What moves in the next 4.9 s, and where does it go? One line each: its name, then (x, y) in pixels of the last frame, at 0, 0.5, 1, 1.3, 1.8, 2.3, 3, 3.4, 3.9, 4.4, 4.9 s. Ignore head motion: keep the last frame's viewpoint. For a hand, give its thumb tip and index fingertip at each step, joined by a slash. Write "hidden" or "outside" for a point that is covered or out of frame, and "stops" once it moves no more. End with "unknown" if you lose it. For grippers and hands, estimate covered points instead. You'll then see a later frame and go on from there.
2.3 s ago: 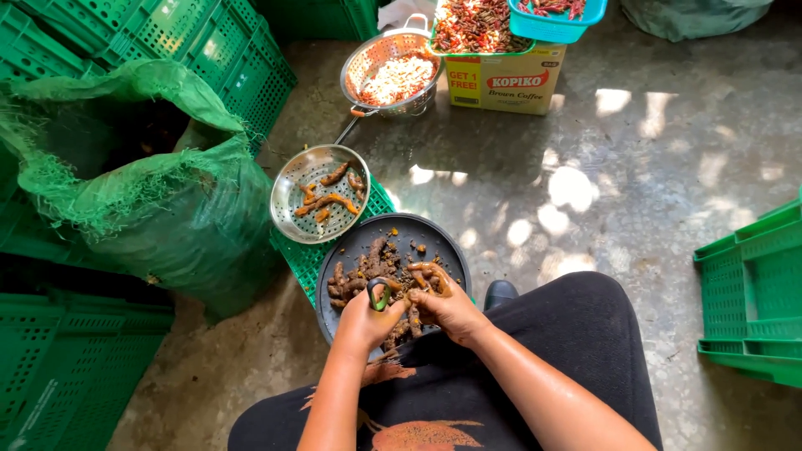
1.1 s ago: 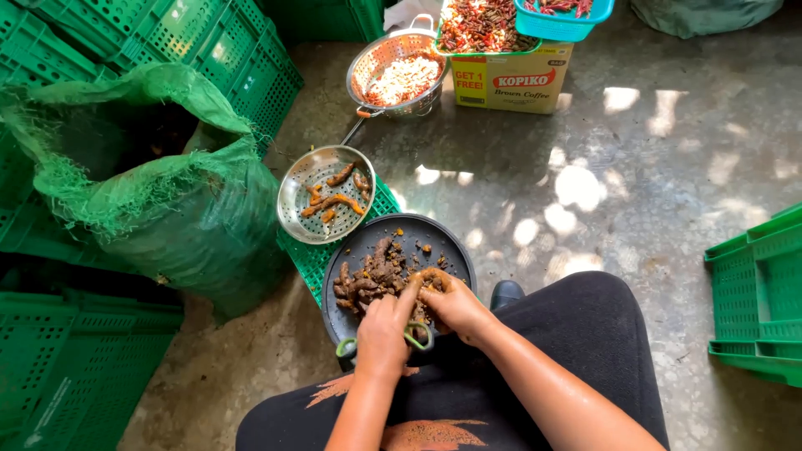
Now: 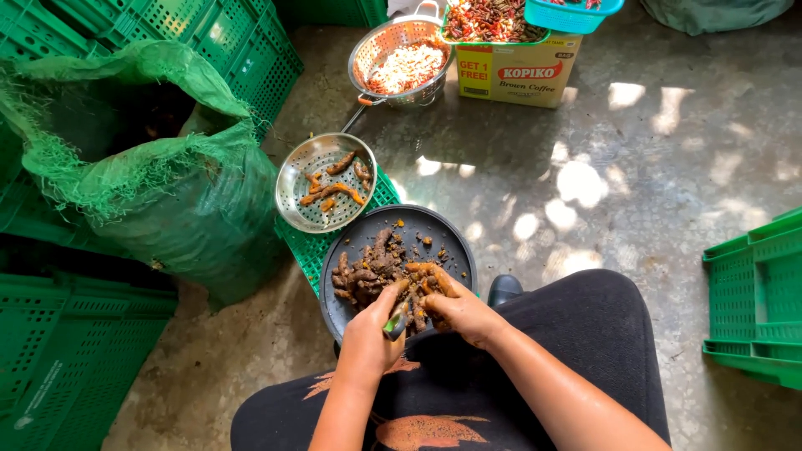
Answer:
green and black scissors: (397, 319) (398, 326) (370, 318) (365, 314) (406, 330) (393, 324) (378, 324) (380, 319) (382, 303) (372, 314) (365, 319)
muddy turmeric root clump: (421, 298) (418, 298) (416, 302) (415, 302) (416, 299) (415, 298) (419, 293) (418, 294) (418, 290) (410, 304) (401, 312)
left hand: (393, 329)/(404, 282) (400, 314)/(396, 300) (412, 313)/(409, 305) (410, 314)/(403, 311) (403, 327)/(406, 278) (390, 329)/(401, 280) (408, 305)/(407, 281) (400, 301)/(402, 278) (397, 305)/(406, 284) (393, 302)/(398, 288) (393, 305)/(396, 296)
right hand: (425, 301)/(407, 269) (425, 304)/(405, 270) (429, 295)/(421, 239) (416, 293)/(409, 250) (426, 302)/(422, 253) (416, 302)/(408, 276) (409, 306)/(411, 278) (410, 304)/(414, 277) (419, 301)/(418, 282) (412, 316)/(420, 295) (399, 318)/(406, 304)

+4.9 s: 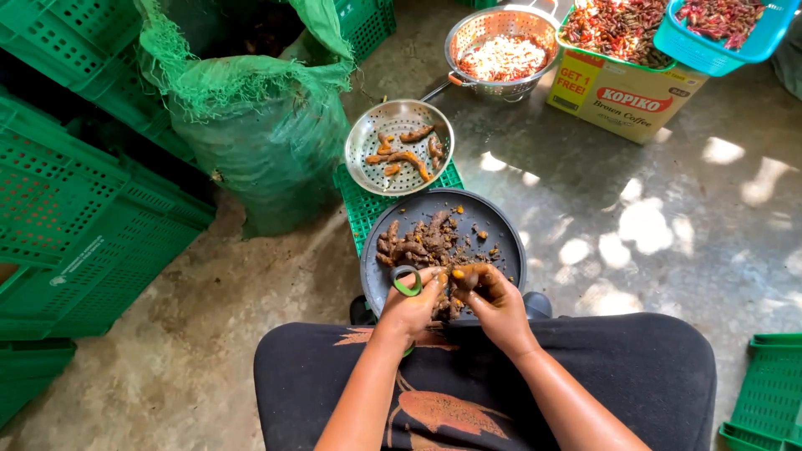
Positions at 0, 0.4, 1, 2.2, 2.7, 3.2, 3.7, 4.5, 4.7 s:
green and black scissors: (411, 283) (420, 292) (423, 293) (449, 306) (447, 297) (437, 278) (448, 284) (455, 288) (459, 293)
muddy turmeric root clump: (451, 287) (465, 285) (478, 286) (486, 290) (489, 269) (482, 264) (487, 271) stops
left hand: (443, 278)/(446, 272) (463, 301)/(453, 265) (472, 301)/(474, 270) (449, 309)/(482, 275) (472, 288)/(477, 267) (477, 274)/(486, 251) (473, 280)/(473, 263) (488, 274)/(492, 256) (471, 274)/(482, 252)
right hand: (451, 291)/(462, 280) (468, 304)/(457, 259) (460, 302)/(465, 282) (465, 300)/(476, 292) (478, 272)/(484, 261) (492, 266)/(487, 243) (484, 280)/(480, 263) (487, 269)/(491, 257) (476, 270)/(482, 262)

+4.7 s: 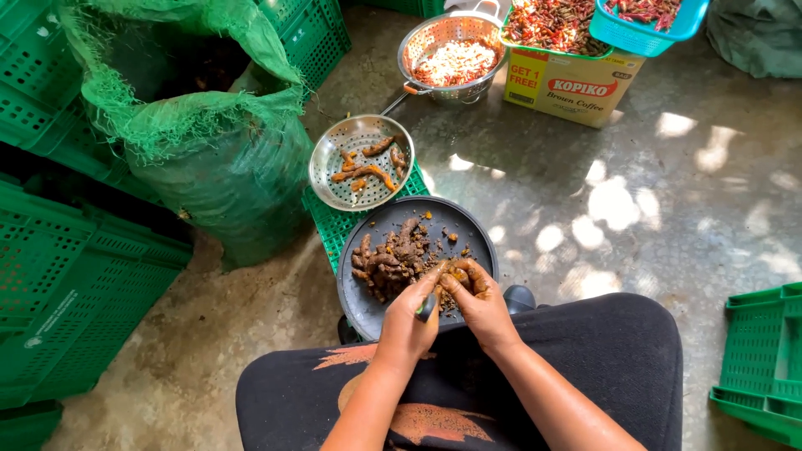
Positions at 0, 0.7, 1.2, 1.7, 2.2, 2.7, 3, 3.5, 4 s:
green and black scissors: (427, 303) (415, 304) (419, 305) (414, 304) (407, 302) (420, 303) (416, 298) (416, 283) (389, 298)
muddy turmeric root clump: (455, 276) (449, 276) (461, 274) (463, 274) (448, 279) (452, 286) (455, 285) (455, 288) (453, 294)
left hand: (437, 283)/(445, 260) (440, 294)/(438, 253) (448, 286)/(446, 270) (442, 288)/(445, 266) (432, 292)/(431, 268) (444, 295)/(431, 257) (440, 292)/(428, 255) (436, 290)/(415, 252) (418, 297)/(402, 278)
right hand: (445, 277)/(450, 268) (441, 289)/(442, 256) (440, 276)/(455, 257) (440, 280)/(455, 259) (454, 266)/(450, 264) (490, 258)/(447, 269) (482, 257)/(445, 264) (468, 263)/(446, 266) (469, 272)/(451, 278)

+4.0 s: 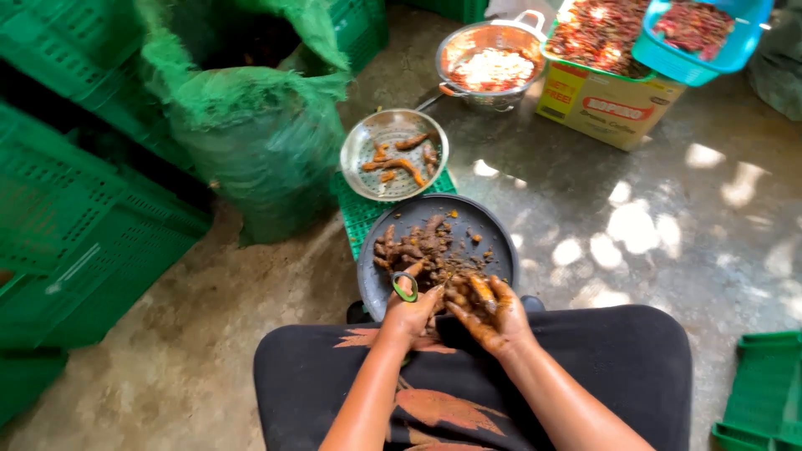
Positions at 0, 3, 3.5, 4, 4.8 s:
green and black scissors: (407, 289) hidden hidden (391, 321) (453, 269)
muddy turmeric root clump: (471, 293) hidden hidden (478, 296) (489, 289)

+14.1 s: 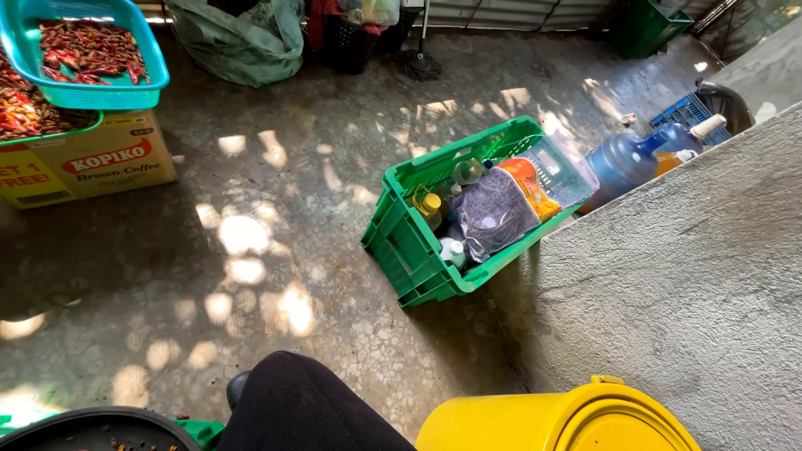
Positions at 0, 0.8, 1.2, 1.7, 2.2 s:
left hand: (270, 425)/(263, 393) outside outside outside outside
right hand: (203, 435)/(199, 436) outside outside outside outside

